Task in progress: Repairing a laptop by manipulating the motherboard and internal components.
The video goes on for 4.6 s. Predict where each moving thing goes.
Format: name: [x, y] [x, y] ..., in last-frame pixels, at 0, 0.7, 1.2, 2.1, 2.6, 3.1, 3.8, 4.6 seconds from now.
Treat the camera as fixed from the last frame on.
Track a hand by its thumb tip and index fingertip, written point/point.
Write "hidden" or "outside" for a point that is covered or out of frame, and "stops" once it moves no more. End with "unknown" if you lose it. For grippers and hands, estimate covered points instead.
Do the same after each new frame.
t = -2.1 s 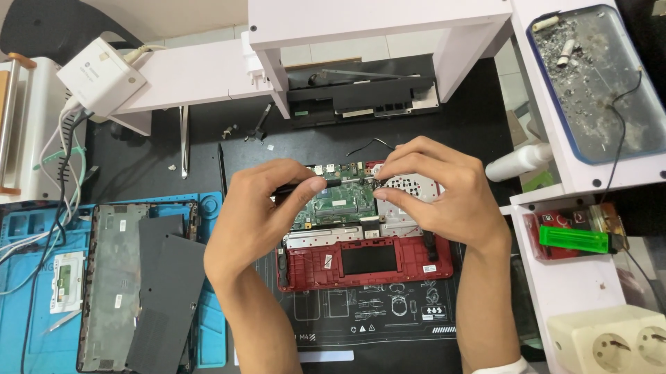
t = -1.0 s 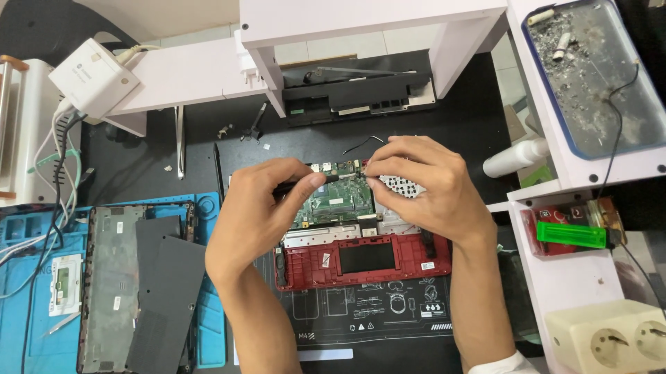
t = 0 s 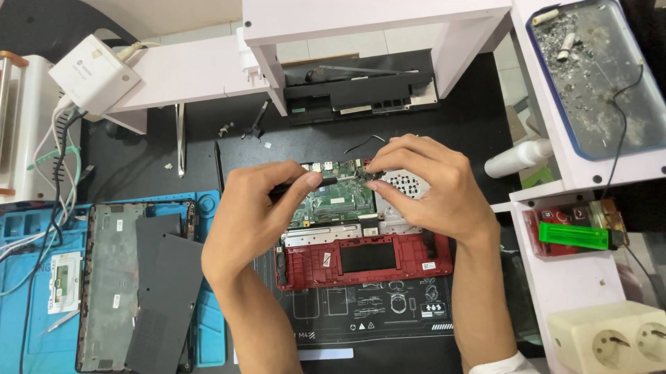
black-handled precision screwdriver: [329, 182] [330, 186] [332, 186] [333, 187] [322, 191] [327, 186] [301, 158] [309, 157]
cluster of small black screws: [369, 177] [370, 177] [369, 178] [365, 180] hidden hidden [343, 150] [344, 153]
left hand: [316, 176]/[310, 182] [318, 174]/[311, 192] [325, 186]/[313, 191] [331, 189]/[317, 190] [315, 194]/[307, 187] [319, 188]/[315, 183] [286, 166]/[280, 156] [290, 163]/[287, 149]
right hand: [373, 184]/[374, 170] [371, 184]/[371, 169] [370, 184]/[370, 167] [369, 185]/[369, 179] [405, 146]/[413, 144] [439, 124]/[437, 141] [412, 144]/[416, 127] [403, 149]/[411, 121]

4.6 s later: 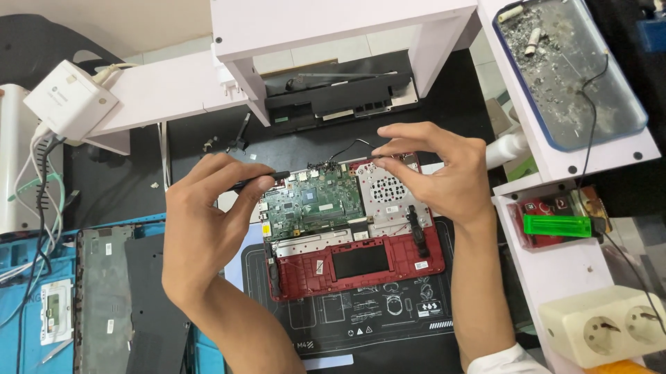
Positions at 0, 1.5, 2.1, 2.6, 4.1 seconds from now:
black-handled precision screwdriver: [289, 173] [291, 201] hidden hidden hidden
cluster of small black screws: [324, 166] [324, 197] hidden hidden hidden
left hand: [270, 181]/[266, 168] [274, 207]/[270, 192] [315, 230]/[326, 223] [320, 222]/[333, 217] [364, 219]/[362, 212]
right hand: [382, 157]/[386, 130] [367, 194]/[349, 162] [364, 212]/[342, 150] [362, 212]/[343, 152] [369, 202]/[343, 154]

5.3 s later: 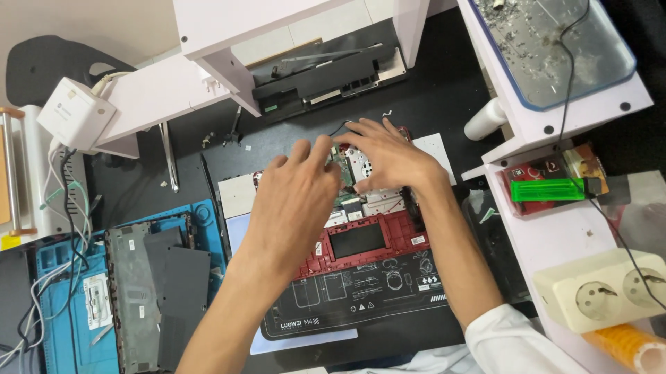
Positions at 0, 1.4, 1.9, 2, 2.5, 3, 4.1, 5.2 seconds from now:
black-handled precision screwdriver: hidden [286, 168] [284, 168] [285, 168] [312, 170] [342, 175] [270, 171] [275, 173]
cluster of small black screws: hidden [321, 155] [311, 156] [312, 157] [343, 159] [373, 175] [299, 159] [307, 158]
left hand: [326, 190]/[322, 181] [265, 163]/[269, 187] [262, 162]/[268, 187] [261, 161]/[267, 184] [299, 176]/[293, 172] [323, 184]/[318, 174] [240, 180]/[237, 172] [251, 192]/[237, 176]
right hand: [362, 194]/[336, 138] [334, 148]/[328, 138] [336, 150]/[324, 144] [338, 149]/[324, 142] [364, 131]/[358, 115] [365, 127]/[362, 112] [353, 148]/[348, 137] [359, 138]/[359, 131]

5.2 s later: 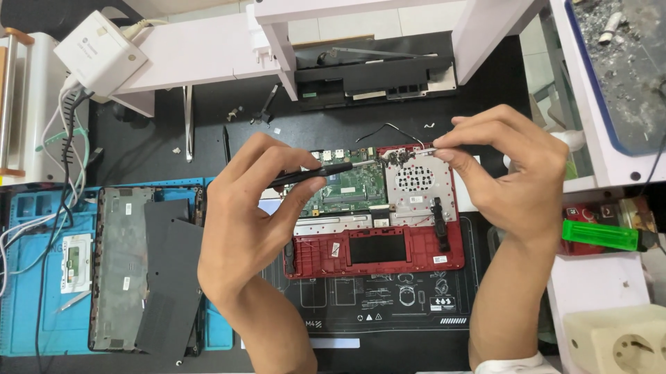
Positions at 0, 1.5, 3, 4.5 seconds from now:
cluster of small black screws: [395, 158] [395, 161] [397, 162] [402, 171]
right hand: [442, 148]/[449, 141] [407, 168]/[416, 151] [414, 164]/[424, 154] [420, 164]/[432, 155]

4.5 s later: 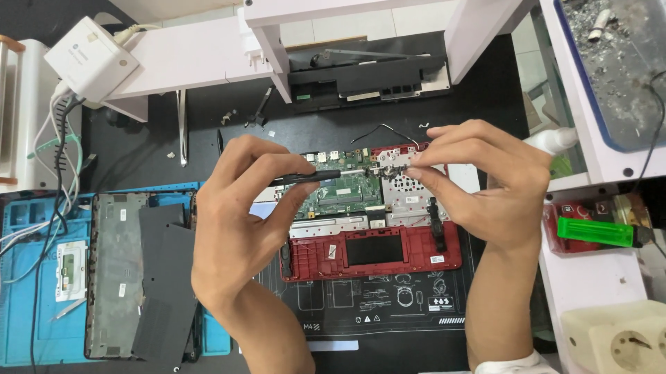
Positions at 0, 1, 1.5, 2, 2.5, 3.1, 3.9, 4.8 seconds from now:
cluster of small black screws: [393, 171] [384, 175] [394, 176] [394, 177] [400, 178] [396, 171] [390, 181] [388, 184]
left hand: [314, 187]/[306, 164] [308, 182]/[299, 170] [306, 182]/[296, 176] [304, 181]/[294, 180] [298, 184]/[296, 177] [327, 198]/[319, 168] [323, 196]/[315, 175] [317, 192]/[308, 176]
right hand: [411, 164]/[423, 155] [404, 173]/[409, 158] [395, 180]/[406, 164] [397, 178]/[409, 165] [407, 179]/[418, 162] [424, 168]/[428, 156] [389, 189]/[395, 169] [403, 188]/[406, 172]

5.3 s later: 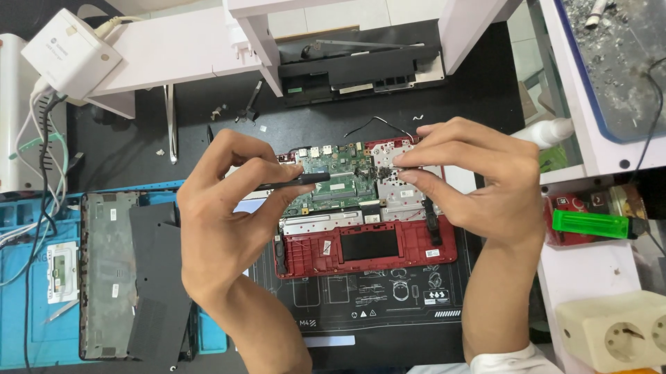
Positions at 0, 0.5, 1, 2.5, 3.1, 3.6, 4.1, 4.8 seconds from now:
black-handled precision screwdriver: [331, 177] [332, 174] [338, 173] [307, 183] [180, 209] [181, 209] [182, 208] [161, 220]
cluster of small black screws: [381, 173] [379, 164] [392, 163] hidden [213, 195] [215, 192] [214, 191] [213, 184]
left hand: [307, 189]/[294, 167] [313, 189]/[301, 164] [322, 187]/[306, 168] [290, 187]/[291, 175] [174, 213]/[169, 204] [171, 213]/[167, 206] [169, 215]/[166, 209] [137, 236]/[132, 227]
right hand: [404, 171]/[406, 157] [404, 165]/[401, 154] [393, 156]/[393, 144] [337, 189]/[331, 163] [220, 202]/[219, 191] [222, 194]/[214, 190] [224, 190]/[216, 188] [244, 179]/[226, 178]

